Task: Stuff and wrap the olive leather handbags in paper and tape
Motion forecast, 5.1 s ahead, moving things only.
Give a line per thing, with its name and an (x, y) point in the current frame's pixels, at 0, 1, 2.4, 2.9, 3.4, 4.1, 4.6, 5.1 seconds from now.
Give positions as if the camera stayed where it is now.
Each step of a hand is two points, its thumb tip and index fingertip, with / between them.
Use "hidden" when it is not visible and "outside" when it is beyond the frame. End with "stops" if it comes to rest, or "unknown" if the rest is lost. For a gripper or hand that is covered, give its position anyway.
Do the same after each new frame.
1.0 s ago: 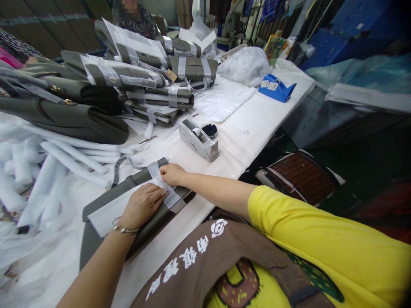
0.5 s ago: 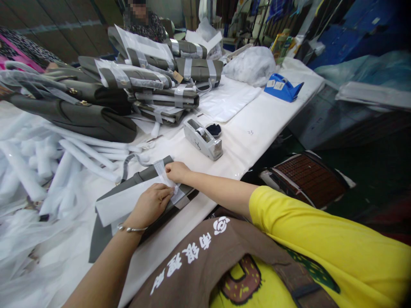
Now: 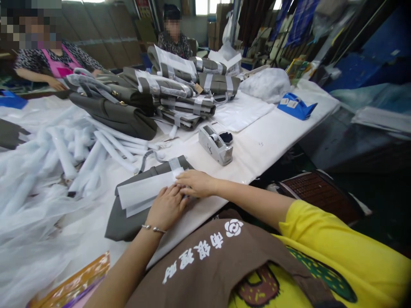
olive leather handbag: (149, 195) (147, 197) (145, 200) (146, 202) (145, 201) (143, 204) (139, 206) (144, 203)
translucent white paper strip: (178, 174) (180, 177) (181, 177) (178, 181) stops
piece of clear tape: hidden hidden (230, 150) (190, 199) (182, 193) (185, 188) (180, 195) (181, 192)
right hand: (182, 191)/(176, 183) (194, 195)/(188, 193) (230, 154)/(234, 155) (194, 203)/(192, 195) (186, 200)/(182, 194) (186, 190)/(185, 185) (183, 198)/(184, 189) (188, 197)/(181, 192)

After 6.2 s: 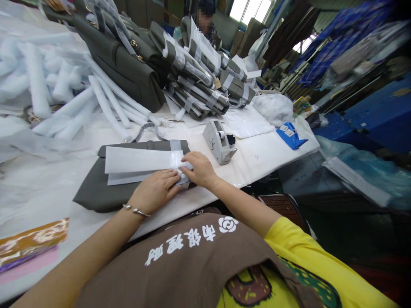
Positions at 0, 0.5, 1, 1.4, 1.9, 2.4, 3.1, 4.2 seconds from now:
piece of clear tape: hidden hidden hidden (228, 138) (234, 153) (187, 177) (175, 178) (177, 171)
left hand: (181, 188)/(183, 179) (180, 190)/(181, 177) (180, 190)/(180, 176) (180, 190)/(180, 176) (180, 191)/(180, 176) (179, 189)/(180, 178) (173, 190)/(182, 180) (172, 191)/(179, 180)
right hand: (183, 169)/(183, 163) (186, 186)/(184, 180) (232, 139)/(229, 142) (228, 140)/(230, 141) (235, 156)/(237, 157) (191, 185)/(189, 176) (179, 185)/(175, 177) (179, 173)/(178, 172)

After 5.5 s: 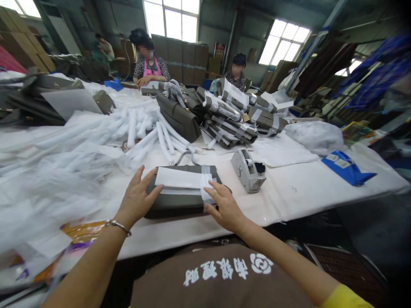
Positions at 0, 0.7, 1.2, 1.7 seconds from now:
olive leather handbag: (182, 190) (197, 195) (195, 192) (194, 191)
translucent white paper strip: (207, 184) (216, 183) stops
left hand: (161, 187)/(155, 170) (179, 194)/(176, 185) (119, 190)/(116, 185) (153, 171)/(148, 171)
right hand: (207, 206)/(205, 189) (219, 199)/(217, 188) stops

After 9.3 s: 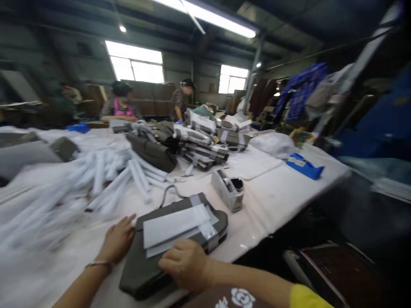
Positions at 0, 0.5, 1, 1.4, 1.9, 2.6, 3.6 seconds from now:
olive leather handbag: (173, 238) (171, 252) (171, 253) (173, 253) (172, 253) (174, 251) (181, 249)
translucent white paper strip: hidden hidden (137, 221) (132, 209) (144, 211) (147, 215) (159, 235)
left hand: (134, 233)/(139, 224) (133, 217)/(128, 212) (140, 209)/(140, 211) (146, 215)/(146, 214) (148, 225)/(152, 221) (153, 225)/(152, 231) (150, 242)/(158, 223)
right hand: (164, 275)/(165, 272) (167, 290)/(166, 289) (167, 291)/(163, 290) (171, 295)/(164, 290) (171, 296)/(164, 289) (170, 293)/(161, 286) (164, 306)/(151, 284)

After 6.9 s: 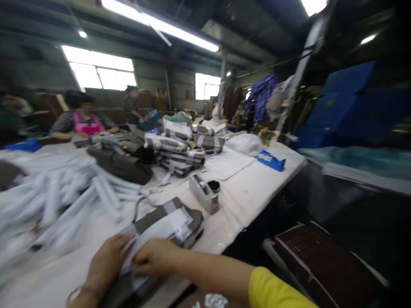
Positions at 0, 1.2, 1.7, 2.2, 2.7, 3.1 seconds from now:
olive leather handbag: (154, 244) (150, 248) (152, 249) (153, 247) (152, 251) (149, 253)
translucent white paper strip: (134, 255) (132, 259) (125, 241) (126, 241) (123, 241) (126, 263)
right hand: (135, 278)/(141, 275) (133, 275)/(139, 275) outside outside outside (138, 293)/(139, 297)

